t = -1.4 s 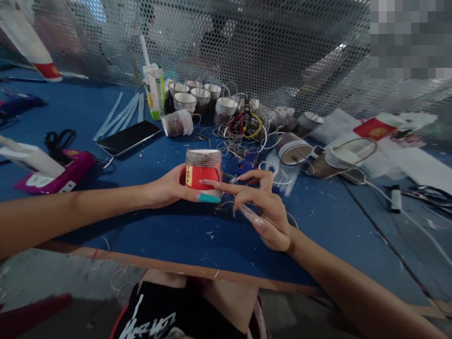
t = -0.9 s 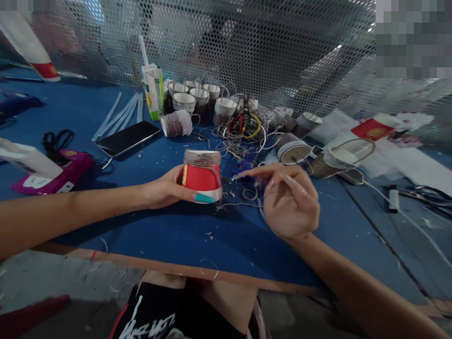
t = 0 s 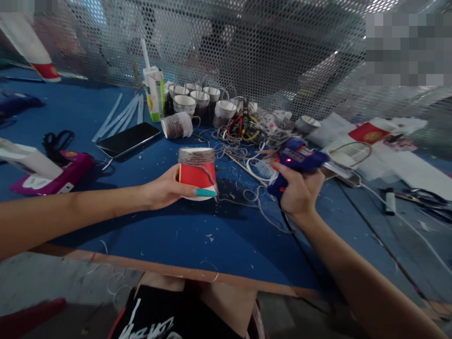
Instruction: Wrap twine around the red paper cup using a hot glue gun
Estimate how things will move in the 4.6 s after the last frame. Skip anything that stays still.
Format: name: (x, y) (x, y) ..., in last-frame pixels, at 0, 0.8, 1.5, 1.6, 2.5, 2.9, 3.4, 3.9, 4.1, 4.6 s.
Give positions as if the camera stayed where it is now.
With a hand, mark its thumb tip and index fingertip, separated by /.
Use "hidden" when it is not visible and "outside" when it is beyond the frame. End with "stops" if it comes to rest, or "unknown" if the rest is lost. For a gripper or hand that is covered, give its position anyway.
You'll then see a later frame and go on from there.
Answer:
blue hot glue gun: (295, 162) (278, 179) (278, 183) (278, 183) (282, 182) (282, 181) (277, 175) (236, 175) stops
left hand: (203, 193)/(210, 174) (208, 188)/(210, 171) (211, 197)/(211, 171) (211, 198)/(210, 172) (206, 195)/(211, 169) (207, 193)/(208, 171) (209, 191)/(208, 169) (212, 187)/(211, 171) (209, 184)/(211, 172) (211, 190)/(213, 172)
right hand: (274, 159)/(267, 165) (247, 184)/(254, 204) (241, 183)/(253, 206) (242, 183)/(254, 206) (244, 181)/(255, 202) (244, 180)/(256, 203) (243, 171)/(257, 187) (241, 218)/(247, 199) (241, 212)/(243, 206) (276, 173)/(273, 176)

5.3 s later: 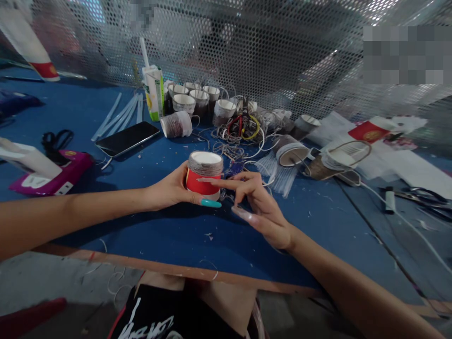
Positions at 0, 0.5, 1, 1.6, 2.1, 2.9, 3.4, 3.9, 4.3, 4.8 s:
red paper cup with twine wrapping: (204, 176) (204, 176) (204, 178) (203, 179) (203, 179) (198, 174) (196, 158) (188, 149) (197, 163) (199, 168)
blue hot glue gun: (235, 173) (235, 173) (235, 173) (235, 173) (235, 173) (238, 183) (275, 156) (318, 150) (300, 172) (282, 190)
strand of brown twine: (227, 198) (226, 199) (236, 205) (235, 204) (237, 202) (226, 190) (243, 174) (248, 149) (235, 200) (233, 212)
left hand: (212, 202)/(211, 168) (209, 204)/(216, 175) (205, 204)/(218, 178) (205, 206)/(217, 181) (202, 203)/(218, 179) (205, 201)/(212, 174) (196, 177)/(200, 157) (194, 164)/(195, 147) (200, 179)/(205, 159) (201, 184)/(209, 168)
right hand: (241, 211)/(241, 207) (240, 216)/(238, 214) (268, 179)/(263, 195) (253, 204)/(251, 216) (282, 176)/(267, 197) (236, 193)/(242, 173) (257, 165)/(279, 141) (277, 150)/(288, 150) (247, 172)/(252, 180) (242, 192)/(243, 209)

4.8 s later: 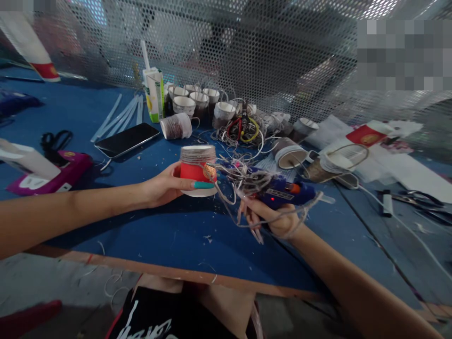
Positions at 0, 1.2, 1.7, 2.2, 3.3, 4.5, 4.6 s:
red paper cup with twine wrapping: (198, 169) (197, 167) (196, 166) (196, 165) (201, 175) (204, 178) (203, 178)
blue hot glue gun: (281, 193) (280, 189) (280, 182) (281, 176) (248, 171) stops
strand of brown twine: (232, 215) (232, 213) (231, 204) (231, 197) (232, 203) (228, 202) (228, 202)
left hand: (200, 186)/(208, 170) (199, 182)/(206, 168) (196, 178)/(207, 164) (197, 177)/(203, 164) (206, 195)/(212, 176) (205, 200)/(216, 177) (205, 201)/(216, 176)

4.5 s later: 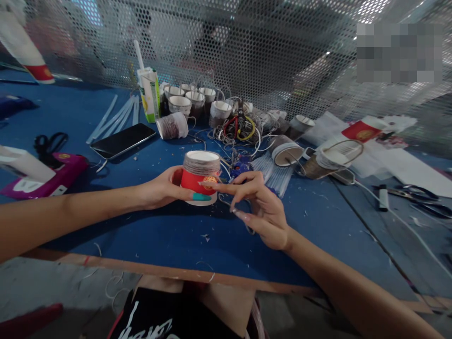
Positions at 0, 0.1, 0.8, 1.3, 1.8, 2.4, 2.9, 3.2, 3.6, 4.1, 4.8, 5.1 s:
strand of brown twine: (225, 200) (225, 200) (233, 211) (234, 212) (233, 212) (233, 213) (233, 213) (233, 214) (233, 214) (233, 214) (230, 209) (230, 209)
left hand: (201, 199)/(213, 175) (201, 200)/(212, 175) (195, 199)/(212, 176) (193, 200)/(212, 180) (191, 197)/(211, 178) (189, 194)/(209, 178) (188, 197)/(211, 177) (190, 201)/(211, 181) (189, 201)/(214, 180) (193, 203)/(212, 182) (191, 191)/(208, 174) (189, 195)/(205, 174)
right hand: (237, 210)/(234, 205) (234, 213)/(230, 206) (257, 198)/(255, 191) (251, 208)/(256, 190) (245, 207)/(247, 196) (248, 210)/(241, 203) (247, 217)/(246, 204) (247, 213)/(241, 199) (286, 193)/(271, 187) (252, 216)/(238, 207) (239, 182)/(250, 165) (242, 183)/(252, 174)

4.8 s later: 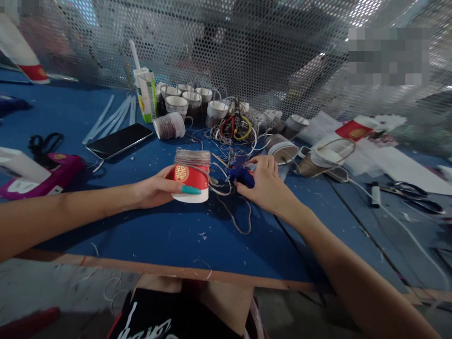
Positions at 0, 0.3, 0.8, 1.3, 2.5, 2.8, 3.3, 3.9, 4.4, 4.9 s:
red paper cup with twine wrapping: (191, 175) (187, 175) (189, 172) (185, 165) (170, 155) (170, 155) (170, 155) (188, 145) (192, 162) (193, 162)
blue hot glue gun: (241, 175) (240, 173) (290, 160) (277, 161) (300, 153) (320, 148) (312, 152) (300, 164) (295, 171) (269, 189)
left hand: (188, 190)/(205, 173) (186, 194)/(201, 172) (191, 186)/(200, 169) (196, 176)/(193, 159) (255, 159)/(244, 163) (241, 137)/(235, 140) (207, 135)/(222, 111) (189, 153)/(189, 117) (202, 169)/(189, 152) (206, 180)/(192, 161)
right hand: (236, 180)/(247, 164) (239, 182)/(248, 172) (265, 159)/(255, 167) (242, 164)/(255, 171) (280, 145)/(276, 154) (300, 135)/(290, 149) (293, 142)/(284, 151) (274, 158)/(265, 164) (265, 165)/(254, 172) (228, 190)/(235, 204)

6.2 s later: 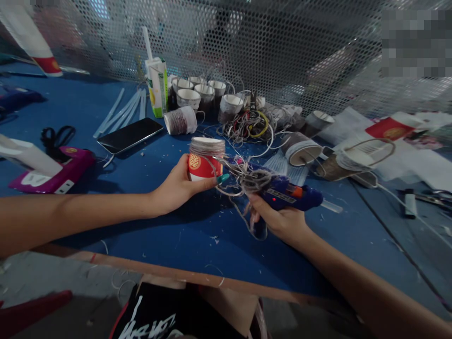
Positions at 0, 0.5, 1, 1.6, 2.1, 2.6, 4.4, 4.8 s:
blue hot glue gun: (285, 198) (287, 196) (288, 194) (290, 185) (279, 160) (257, 164) stops
right hand: (243, 190)/(255, 218) (245, 189)/(256, 214) (247, 188)/(256, 211) (250, 183)/(255, 207) (261, 165)/(278, 162) (239, 222)/(239, 202) (243, 200)/(246, 203) (259, 199)/(261, 202)

